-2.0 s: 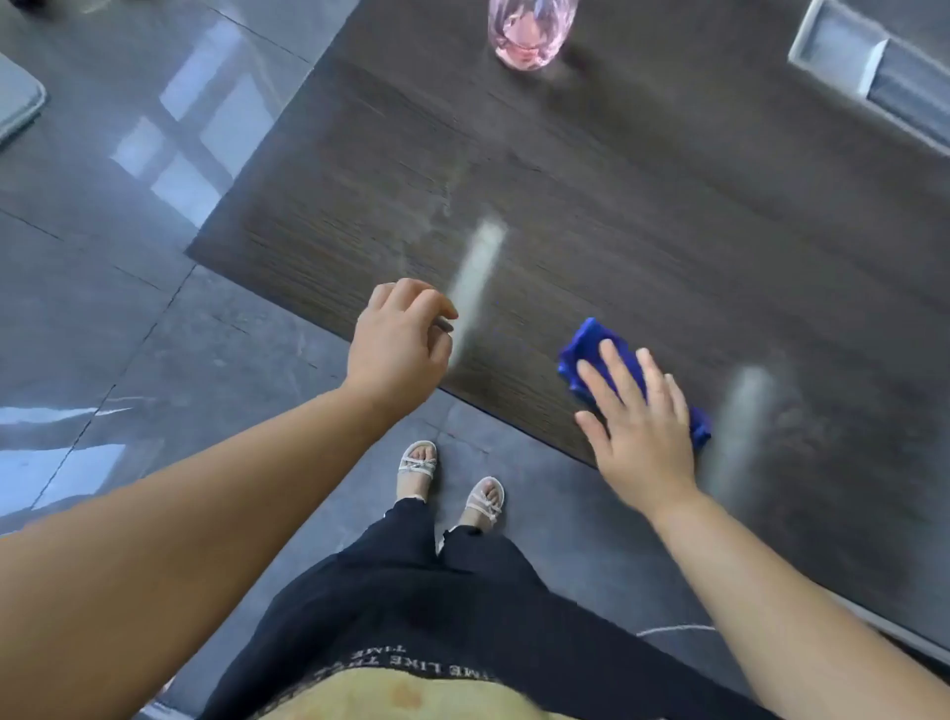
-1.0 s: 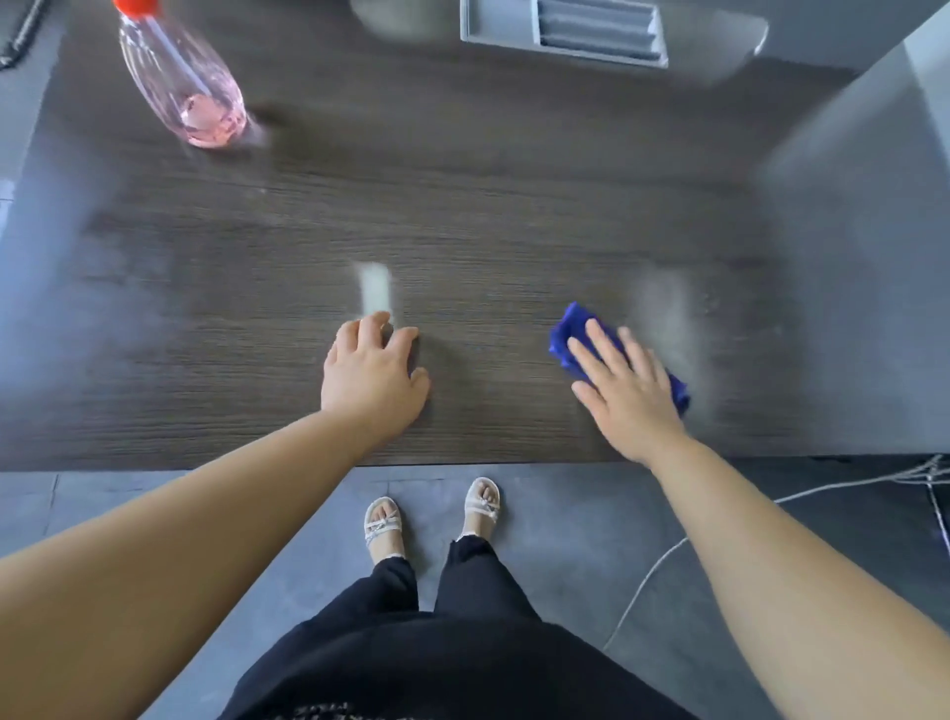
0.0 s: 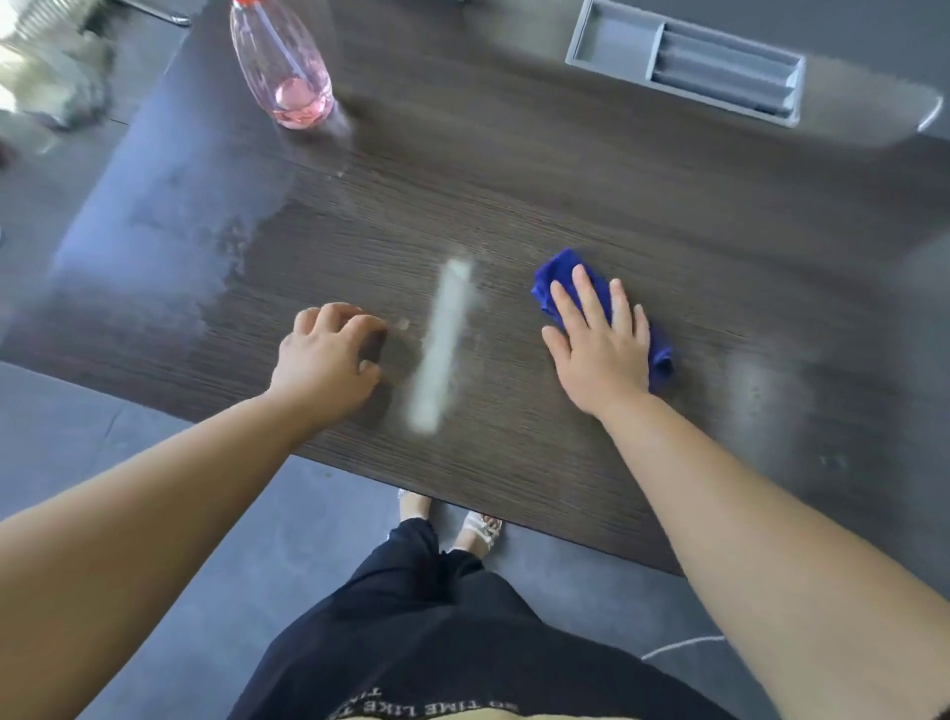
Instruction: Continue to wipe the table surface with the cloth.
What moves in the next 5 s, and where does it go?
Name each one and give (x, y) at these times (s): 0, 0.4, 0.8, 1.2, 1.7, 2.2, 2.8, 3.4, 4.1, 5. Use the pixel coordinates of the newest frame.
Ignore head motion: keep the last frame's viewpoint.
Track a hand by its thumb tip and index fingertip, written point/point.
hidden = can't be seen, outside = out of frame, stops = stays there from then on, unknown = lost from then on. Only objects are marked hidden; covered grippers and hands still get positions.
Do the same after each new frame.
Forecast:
blue cloth: (598, 315) (500, 294) (425, 313) (393, 296) (373, 293) (558, 345) (783, 446) (835, 509) (706, 500) (634, 372)
left hand: (365, 359)/(379, 318) (342, 376)/(301, 284) (345, 385)/(302, 287) (334, 360)/(294, 286) (270, 310)/(262, 290) (376, 357)/(384, 333) (561, 435)/(561, 400) (649, 481)/(646, 425) (647, 468)/(643, 420) (510, 379)/(514, 339)
right hand: (544, 324)/(557, 280) (459, 329)/(449, 289) (395, 356)/(378, 320) (360, 353)/(346, 314) (342, 334)/(328, 301) (516, 381)/(508, 342) (740, 408)/(779, 387) (777, 459)/(830, 444) (647, 526)/(656, 475) (566, 367)/(607, 326)

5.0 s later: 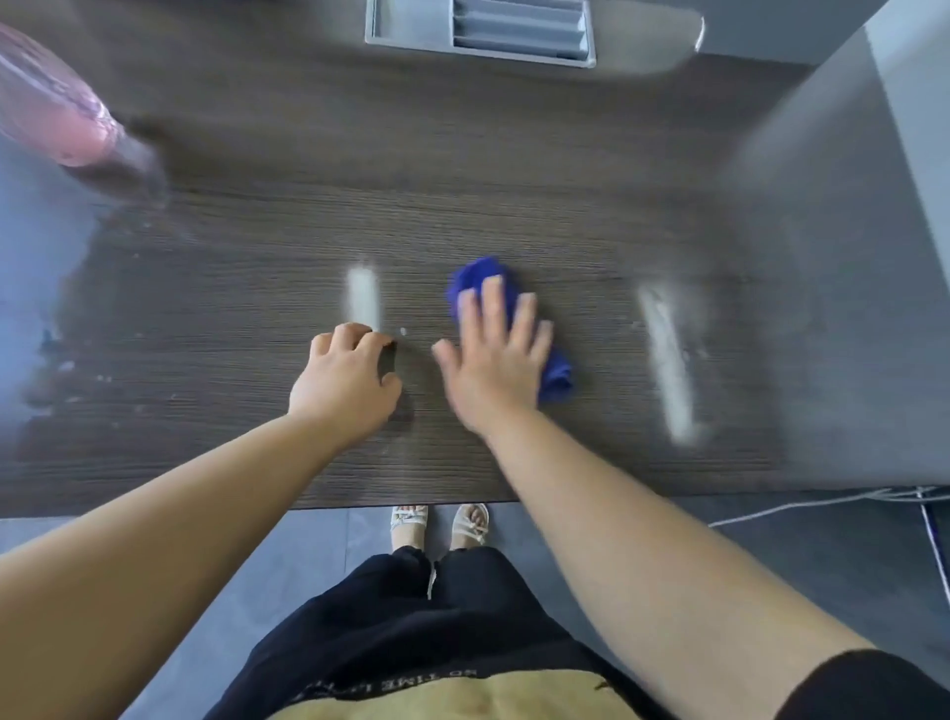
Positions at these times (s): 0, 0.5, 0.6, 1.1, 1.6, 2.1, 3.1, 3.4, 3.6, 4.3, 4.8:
blue cloth: (508, 327) (464, 292) (426, 299) (390, 280) (336, 271) (274, 235) (505, 226) (504, 282) (663, 249) (666, 296) (753, 337)
left hand: (388, 367)/(385, 327) (340, 335)/(338, 307) (330, 331)/(327, 304) (294, 323)/(252, 287) (303, 367)/(196, 292) (302, 366)/(201, 295) (355, 331)/(352, 286) (444, 301)/(443, 264) (527, 309)/(520, 281) (634, 310)/(623, 282) (689, 342)/(670, 297)
right hand: (443, 340)/(473, 290) (399, 306)/(427, 254) (376, 350)/(371, 296) (353, 332)/(339, 289) (313, 323)/(292, 291) (258, 282)/(222, 244) (466, 245)/(465, 209) (473, 328)/(454, 297) (619, 247)/(631, 213) (627, 324)/(620, 290) (710, 358)/(705, 321)

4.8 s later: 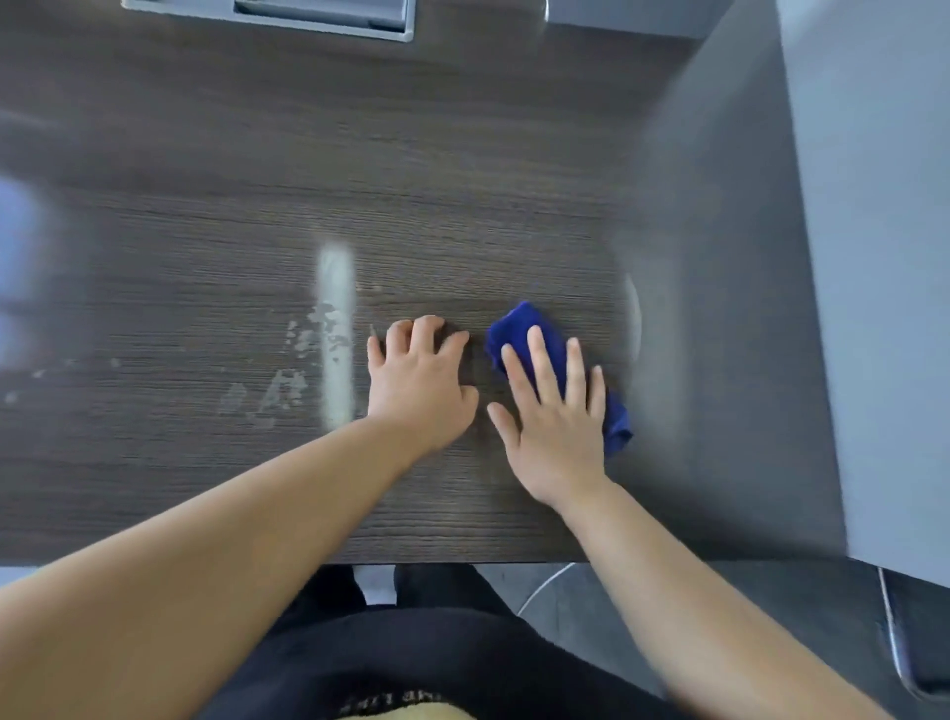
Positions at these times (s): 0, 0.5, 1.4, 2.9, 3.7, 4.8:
blue cloth: (555, 376) (601, 359) (641, 373) (659, 374) (553, 250) (339, 271)
left hand: (468, 381)/(463, 324) (480, 396)/(465, 317) (505, 433)/(520, 381) (507, 397)/(471, 285) (497, 363)/(467, 286) (252, 307)/(226, 248)
right hand: (496, 400)/(512, 352) (541, 371)/(558, 324) (589, 372)/(606, 329) (608, 397)/(608, 351) (492, 256)/(511, 212) (291, 326)/(288, 278)

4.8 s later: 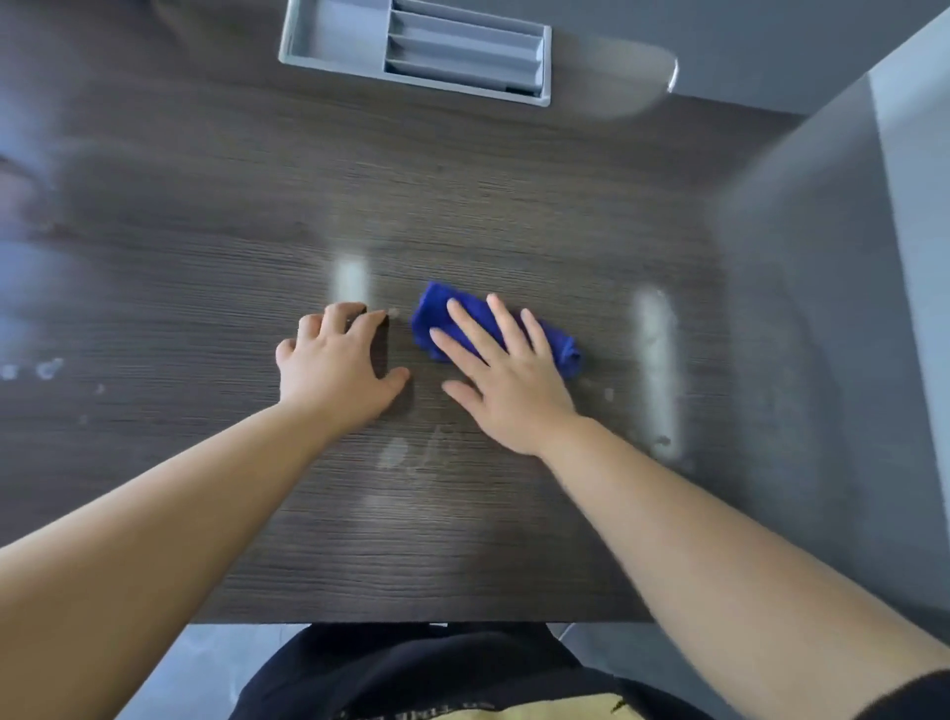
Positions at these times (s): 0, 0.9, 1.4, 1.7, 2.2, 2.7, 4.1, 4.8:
blue cloth: (491, 330) (442, 270) (337, 268) (437, 208) (321, 189) (217, 163) (162, 254) outside
left hand: (412, 363)/(382, 302) (339, 343)/(326, 313) (237, 317)/(188, 264) (242, 329)/(187, 264) (107, 356)/(33, 291) (94, 376)/outside outside outside
right hand: (446, 381)/(437, 332) (383, 307)/(387, 250) (280, 321)/(277, 264) (376, 212)/(405, 167) (257, 207)/(282, 154) (159, 198)/(177, 146) (110, 303)/(117, 243) outside

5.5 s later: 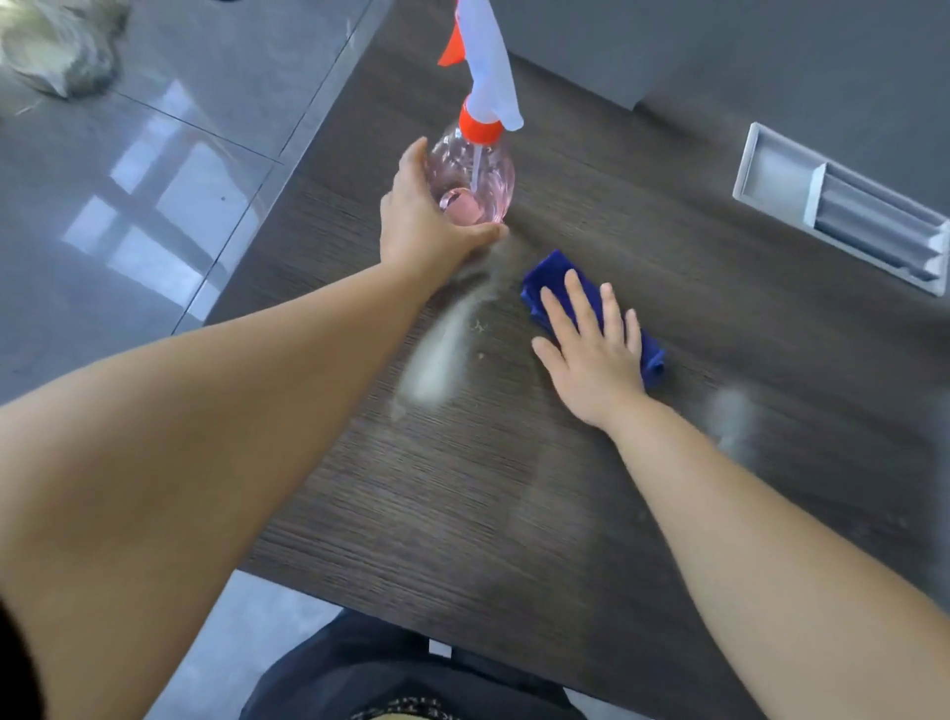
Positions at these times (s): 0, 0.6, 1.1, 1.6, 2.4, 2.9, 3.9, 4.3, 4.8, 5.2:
blue cloth: (589, 319) (466, 292) (434, 390) (480, 467) (485, 454) (714, 596) (747, 657) (795, 709) outside outside
pink spray bottle: (473, 157) (319, 212) (302, 229) (384, 240) (384, 254) (384, 254) (384, 254) (384, 254) hidden hidden
left hand: (508, 229)/(424, 147) (375, 277)/(298, 224) (354, 297)/(276, 241) (432, 306)/(349, 249) (334, 512)/(316, 462) (475, 597)/(470, 554) (617, 639)/(613, 583) (739, 693)/(730, 631) outside/(804, 654) outside/(872, 657)
right hand: (535, 332)/(548, 282) (400, 314)/(420, 257) (394, 450)/(383, 394) (454, 525)/(429, 471) (414, 486)/(424, 420) (650, 601)/(656, 539) (683, 660)/(696, 598) outside/(730, 646) outside/(859, 678) outside/(949, 681)

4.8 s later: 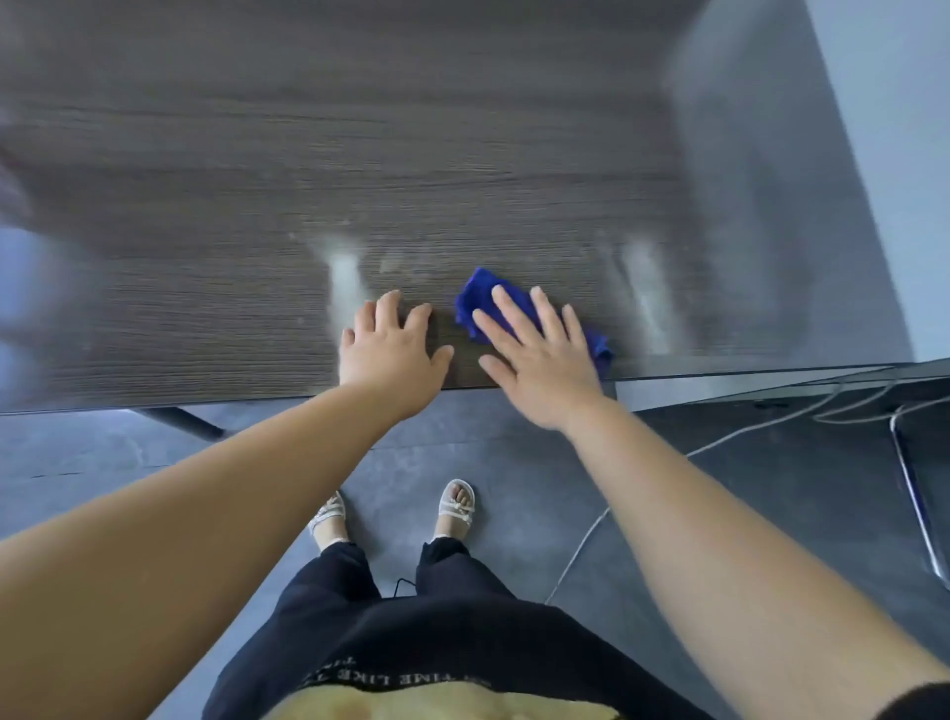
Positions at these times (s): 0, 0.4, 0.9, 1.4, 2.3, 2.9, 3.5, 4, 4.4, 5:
blue cloth: (528, 324) (607, 313) (699, 332) (730, 295) (740, 291) (668, 359) (725, 361) (712, 355) (615, 348) (543, 350)
left hand: (449, 340)/(423, 299) (527, 330)/(499, 283) (581, 339)/(549, 290) (593, 345)/(549, 295) (580, 333)/(548, 295) (563, 378)/(552, 326) (570, 387)/(551, 314) (567, 399)/(555, 314) (572, 368)/(549, 316) (409, 374)/(406, 320)
right hand: (480, 349)/(483, 300) (552, 315)/(572, 273) (642, 327)/(670, 289) (678, 286)/(701, 253) (690, 282)/(713, 250) (651, 372)/(661, 314) (714, 399)/(702, 325) (696, 387)/(689, 324) (607, 392)/(596, 327) (535, 398)/(519, 330)

